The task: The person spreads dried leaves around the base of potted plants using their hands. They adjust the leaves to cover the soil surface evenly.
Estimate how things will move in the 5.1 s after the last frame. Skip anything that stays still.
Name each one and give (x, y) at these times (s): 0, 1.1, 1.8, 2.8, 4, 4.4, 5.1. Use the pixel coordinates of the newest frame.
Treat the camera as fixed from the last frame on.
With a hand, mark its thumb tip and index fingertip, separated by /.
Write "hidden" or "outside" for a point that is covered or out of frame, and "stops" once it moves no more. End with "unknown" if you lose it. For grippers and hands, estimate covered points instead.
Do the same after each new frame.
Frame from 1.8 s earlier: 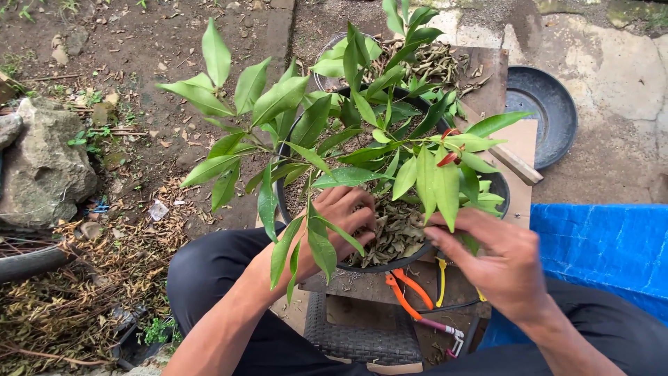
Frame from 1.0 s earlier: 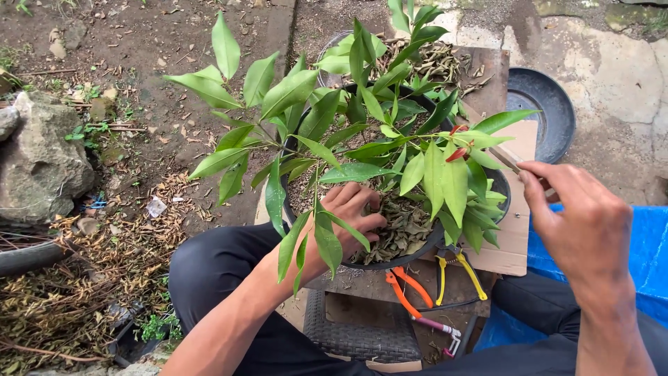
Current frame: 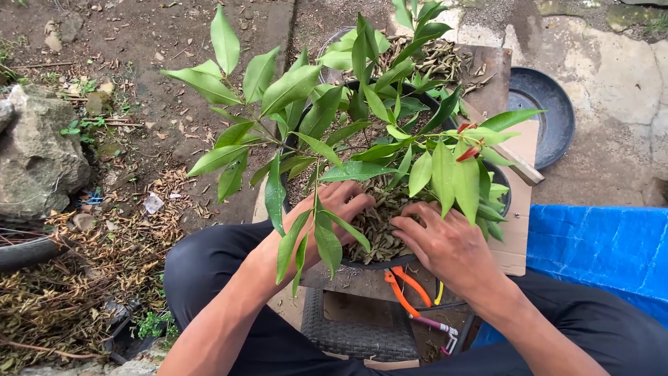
pile of dried leaves: (380, 228) (385, 228) (387, 227) (394, 223) (371, 218) stops
left hand: (365, 234)/(366, 210) (380, 238)/(367, 214) (385, 232)/(370, 214) (374, 225)/(366, 205) (355, 248)/(356, 200) (364, 248)/(358, 207) (352, 251)/(356, 207)
right hand: (399, 232)/(394, 222) (417, 227)/(405, 208) (417, 226)/(412, 209) (537, 185)/(538, 175) (379, 258)/(376, 217) (385, 245)/(379, 206) (384, 245)/(374, 202)

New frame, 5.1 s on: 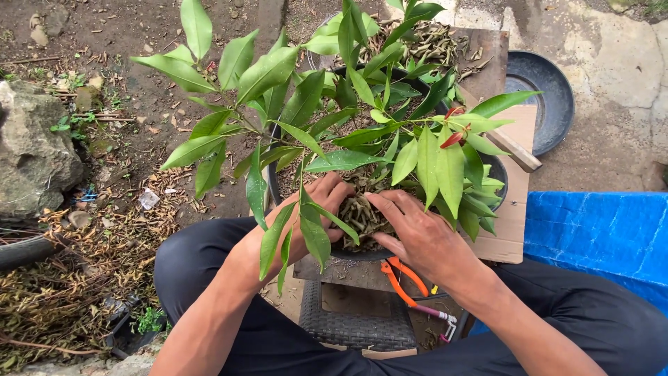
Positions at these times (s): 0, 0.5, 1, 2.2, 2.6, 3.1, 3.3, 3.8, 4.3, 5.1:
left hand: (344, 243)/(347, 199) (349, 251)/(351, 185) (349, 224)/(356, 193) (366, 250)/(372, 187) (356, 242)/(359, 188) (323, 231)/(326, 176) (313, 216)/(316, 173) (348, 242)/(343, 157) (341, 236)/(346, 183) (364, 230)/(370, 191)
right hand: (377, 237)/(365, 193) (374, 228)/(373, 181) (374, 230)/(369, 202) (375, 222)/(375, 178) (376, 236)/(373, 201) (379, 227)/(378, 192) (373, 239)/(369, 200) (376, 235)/(372, 191) (379, 237)/(374, 201) (379, 234)/(372, 196)

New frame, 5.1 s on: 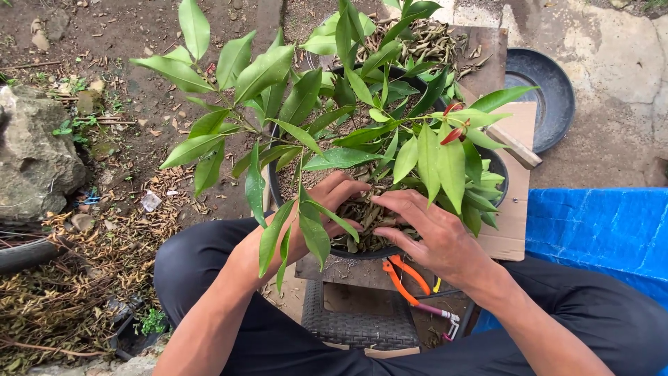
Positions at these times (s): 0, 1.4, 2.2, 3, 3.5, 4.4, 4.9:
left hand: (363, 229)/(369, 189) (356, 222)/(361, 194) (357, 228)/(356, 202) (358, 229)/(355, 197) (360, 221)/(349, 213) (357, 229)/(349, 200) (359, 222)/(351, 210)
right hand: (378, 233)/(371, 195) (370, 234)/(361, 209) (375, 230)/(369, 212) (377, 225)/(373, 212) (377, 225)/(373, 216) stops

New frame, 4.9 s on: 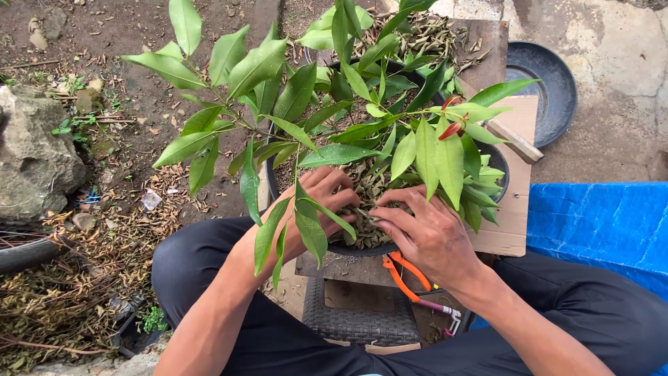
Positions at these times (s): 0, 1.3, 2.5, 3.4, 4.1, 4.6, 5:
pile of dried leaves: (365, 207) (391, 210) (371, 208) (362, 217) (365, 216) stops
left hand: (358, 218)/(349, 206) (375, 232)/(362, 196) (374, 231)/(365, 179) (359, 222)/(353, 195) (360, 222)/(357, 187) (352, 238)/(354, 185) (355, 237)/(362, 188)
right hand: (382, 223)/(375, 216) (527, 157)/(537, 154) (388, 206)/(367, 175) (375, 228)/(366, 198) (375, 225)/(370, 192) (379, 232)/(377, 185) (378, 222)/(368, 182)

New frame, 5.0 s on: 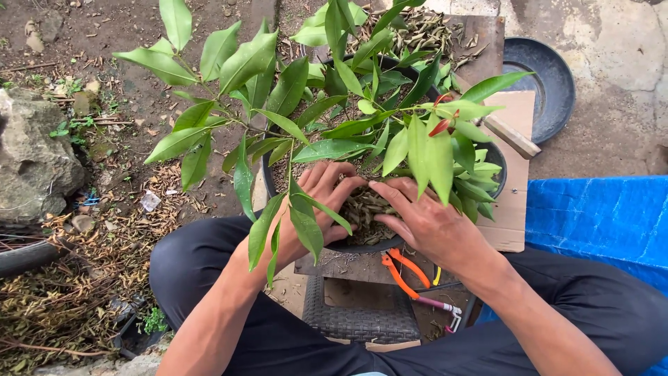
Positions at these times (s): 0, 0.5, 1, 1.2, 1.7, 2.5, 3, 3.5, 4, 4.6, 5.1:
left hand: (353, 234)/(360, 184) (337, 231)/(340, 176) (358, 219)/(361, 177) (351, 205)/(360, 179) (347, 217)/(349, 184) (350, 210)/(361, 188) (358, 215)/(359, 195) (358, 218)/(362, 192) (356, 226)/(362, 180) (346, 204)/(347, 184) (346, 211)/(345, 184)
right hand: (376, 218)/(365, 178) (377, 224)/(369, 179) (375, 215)/(367, 188) (370, 222)/(367, 191) (367, 220)/(364, 189) (375, 217)/(370, 199) (374, 216)/(370, 201) (377, 216)/(371, 199) (373, 217)/(368, 200) (377, 218)/(377, 200) (376, 216)/(373, 203)

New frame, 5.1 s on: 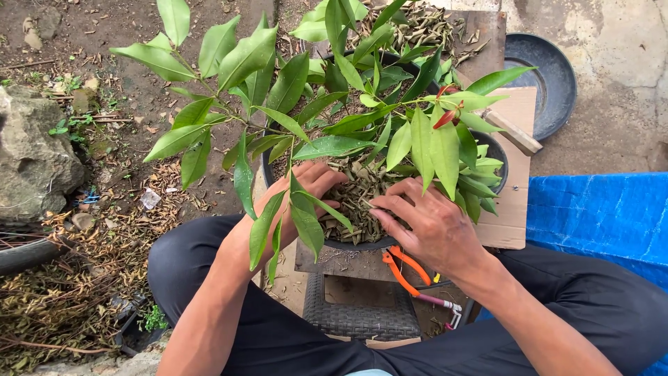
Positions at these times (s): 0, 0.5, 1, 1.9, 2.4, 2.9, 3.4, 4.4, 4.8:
pile of dried leaves: (360, 201) (365, 200) (360, 198) (366, 200) (385, 204) (385, 203) (363, 201) stops
left hand: (347, 209)/(345, 181) (355, 216)/(358, 197) (355, 219)/(356, 195) (351, 225)/(350, 200) (368, 230)/(371, 184) (361, 208)/(370, 192) (348, 239)/(351, 192) (355, 214)/(355, 197) (360, 225)/(359, 197)
right hand: (376, 214)/(373, 200) (375, 218)/(372, 206) (364, 224)/(360, 202) (380, 218)/(377, 207) (499, 156)/(515, 148) (447, 187)/(465, 190) (381, 215)/(378, 203) (379, 217)/(379, 196) (381, 216)/(378, 202)

